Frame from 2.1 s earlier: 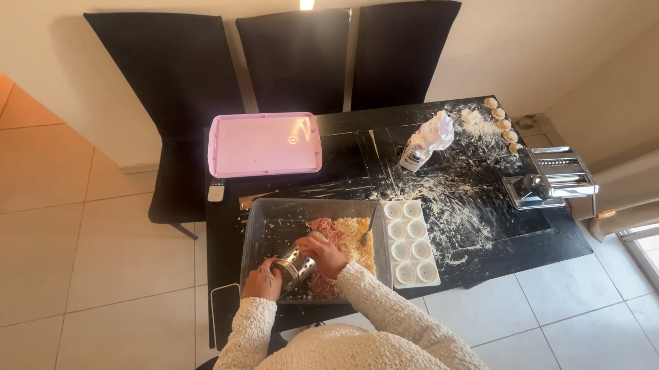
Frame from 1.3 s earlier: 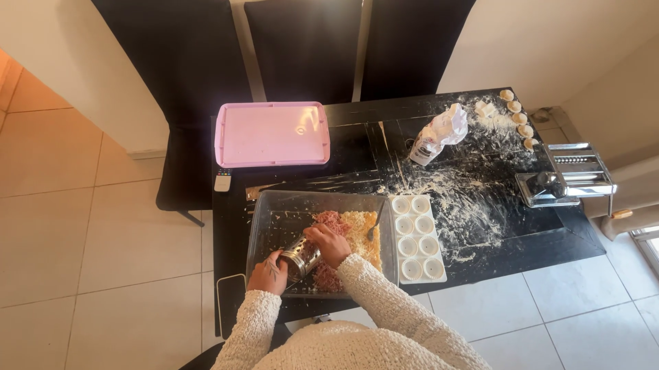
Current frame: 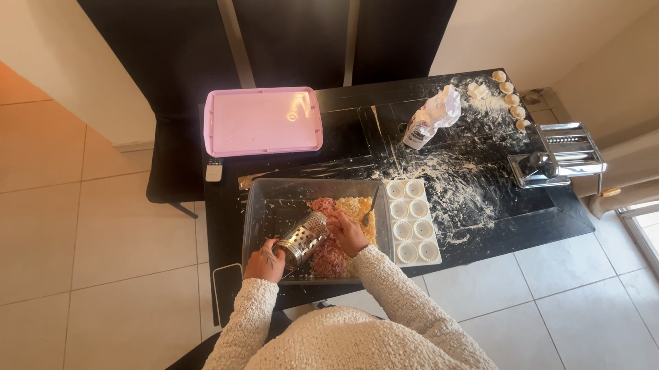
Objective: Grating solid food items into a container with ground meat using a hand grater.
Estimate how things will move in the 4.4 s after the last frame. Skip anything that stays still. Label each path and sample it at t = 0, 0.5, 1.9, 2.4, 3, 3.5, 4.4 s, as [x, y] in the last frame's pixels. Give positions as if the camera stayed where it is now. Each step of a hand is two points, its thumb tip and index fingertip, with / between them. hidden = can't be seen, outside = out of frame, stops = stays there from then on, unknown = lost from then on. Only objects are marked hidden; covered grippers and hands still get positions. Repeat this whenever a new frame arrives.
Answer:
chunk of pink ham: [329, 218] [340, 227] [318, 220] [337, 216] [317, 231] [324, 223] [317, 228]
right hand: [329, 225]/[329, 214] [344, 222]/[344, 213] [316, 223]/[309, 218] [339, 214]/[339, 205] [316, 233]/[313, 229] [322, 225]/[319, 224] [320, 232]/[314, 227]

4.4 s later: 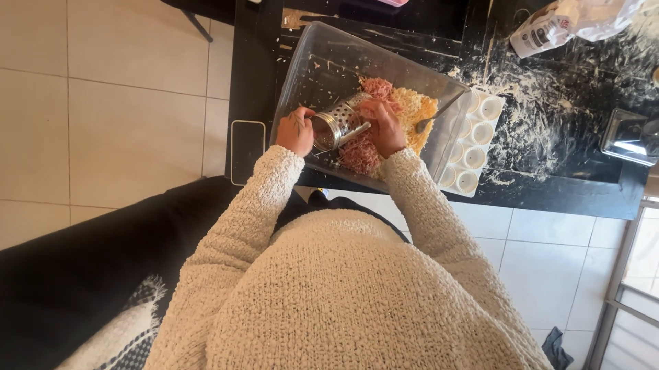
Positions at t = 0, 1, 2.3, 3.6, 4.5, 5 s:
cylindrical metal hand grater: [340, 123] [337, 121] [328, 119] [325, 118] [319, 113] [318, 113]
chunk of pink ham: [368, 107] [365, 112] [356, 104] [352, 100] [350, 105] [345, 101]
left hand: [305, 117]/[310, 114] [302, 117]/[308, 110] [305, 111]/[302, 108] [302, 109]/[301, 106] [294, 103]/[292, 101] [295, 104]/[293, 100]
right hand: [369, 112]/[365, 105] [363, 118]/[362, 108] [353, 114]/[353, 99] [348, 108]/[348, 94] [342, 110]/[349, 95] [340, 104]/[346, 98]

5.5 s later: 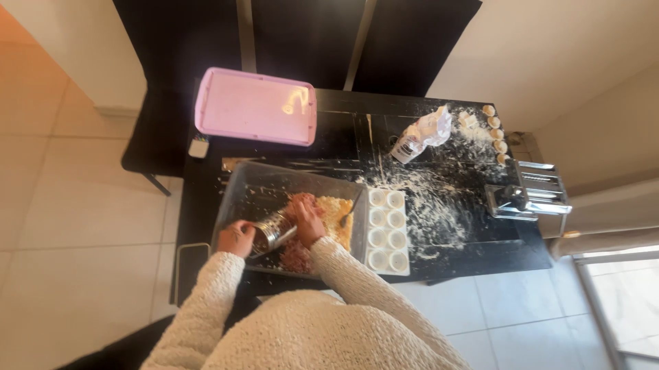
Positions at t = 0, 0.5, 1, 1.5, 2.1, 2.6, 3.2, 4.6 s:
cylindrical metal hand grater: [273, 230] [275, 231] [284, 232] [289, 235] [289, 232] [290, 231] stops
chunk of pink ham: [293, 209] [299, 210] [308, 209] [289, 206] [270, 217] stops
metal fork: [350, 212] [350, 212] [350, 212] [350, 212] [350, 212] [347, 206] [315, 218] [323, 210]
left hand: [252, 225]/[250, 224] [251, 227]/[248, 228] [259, 229]/[254, 228] [263, 238]/[260, 232] stops
right hand: [300, 217]/[298, 209] [297, 213]/[302, 200] [308, 206]/[312, 204] [289, 208]/[291, 194] [333, 214]/[325, 212] [359, 227]/[361, 227] [324, 230]/[318, 223] [332, 225]/[325, 219]

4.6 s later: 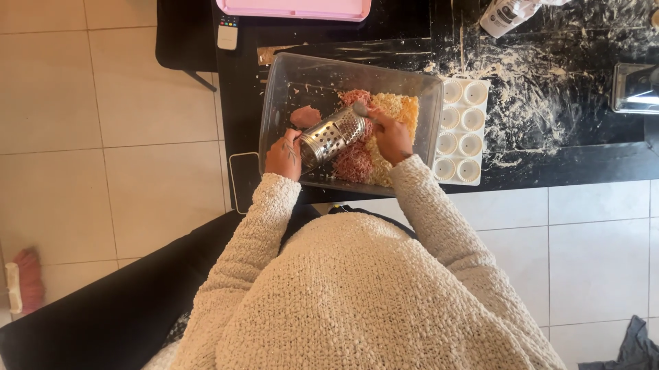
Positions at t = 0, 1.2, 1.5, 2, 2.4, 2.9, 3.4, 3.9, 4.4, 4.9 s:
metal fork: [366, 111] [389, 128] [387, 138] stops
left hand: [298, 140]/[297, 136] [288, 123]/[298, 114] [291, 124]/[299, 119] [285, 119]/[306, 105] [287, 119]/[301, 111] [285, 121]/[299, 113] [285, 121]/[293, 117] [285, 120]/[297, 113] [285, 120]/[291, 117] [286, 122]/[292, 117]
right hand: [379, 121]/[372, 113] [389, 130]/[378, 124] [392, 141]/[384, 138] [384, 143]/[382, 146] [387, 134]/[385, 134] [382, 140]/[374, 140] [390, 138]/[379, 129] [388, 136]/[380, 128] [388, 133]/[379, 132] [391, 131]/[384, 136]

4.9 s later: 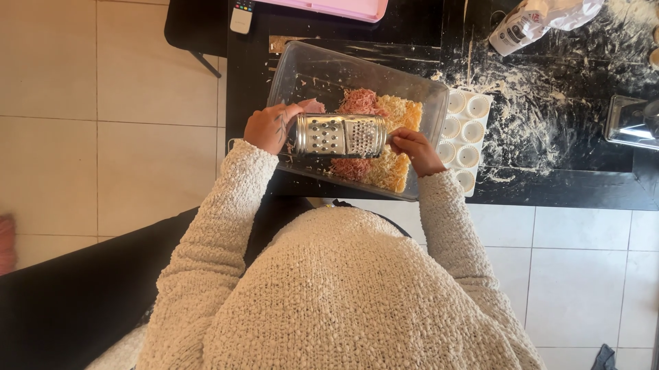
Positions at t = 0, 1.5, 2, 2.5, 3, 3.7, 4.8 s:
cylindrical metal hand grater: [340, 136] [329, 124] [330, 122] [332, 125] [326, 134] [341, 136] [305, 134]
metal fork: [390, 141] [371, 141] [375, 147] [384, 143] [386, 147] [380, 137] [409, 174]
left hand: [295, 115]/[301, 111] [284, 110]/[293, 109] [284, 114]/[290, 111] [285, 116]/[291, 114] [284, 123]/[288, 119] [317, 128]/[313, 122] [277, 132]/[270, 125]
right hand: [397, 137]/[390, 141] [393, 146]/[384, 140] [390, 149]/[387, 147] [395, 148]/[392, 141] [397, 152]/[395, 147] [393, 152]/[389, 137] [406, 177]/[408, 174]

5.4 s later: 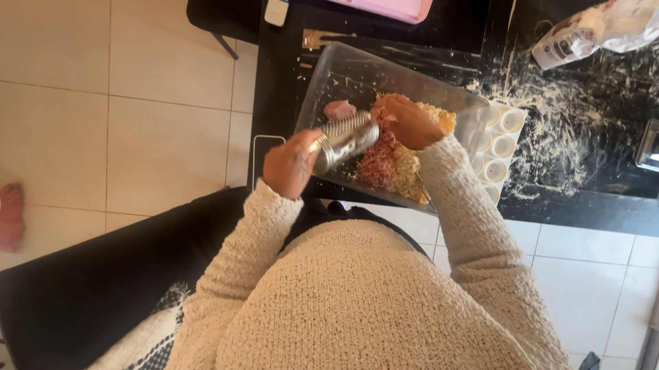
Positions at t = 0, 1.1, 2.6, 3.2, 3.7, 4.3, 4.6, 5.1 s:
cylindrical metal hand grater: [344, 142] [332, 153] [327, 139] [332, 139] [334, 146] stops
chunk of pink ham: [339, 109] [367, 107] [353, 170] [356, 167] [361, 178] [356, 179] [352, 191] [353, 184]
left hand: [320, 148]/[317, 134] [312, 153]/[323, 144] [298, 132]/[287, 110] [303, 132]/[294, 114] [300, 126]/[298, 118] [299, 131]/[301, 126] stops
right hand: [388, 122]/[376, 101] [365, 111]/[364, 100] [352, 158]/[341, 151] [359, 153]/[362, 153] [364, 153]/[368, 160] [357, 158]/[361, 159] [350, 160]/[359, 156] [346, 170]/[357, 163]

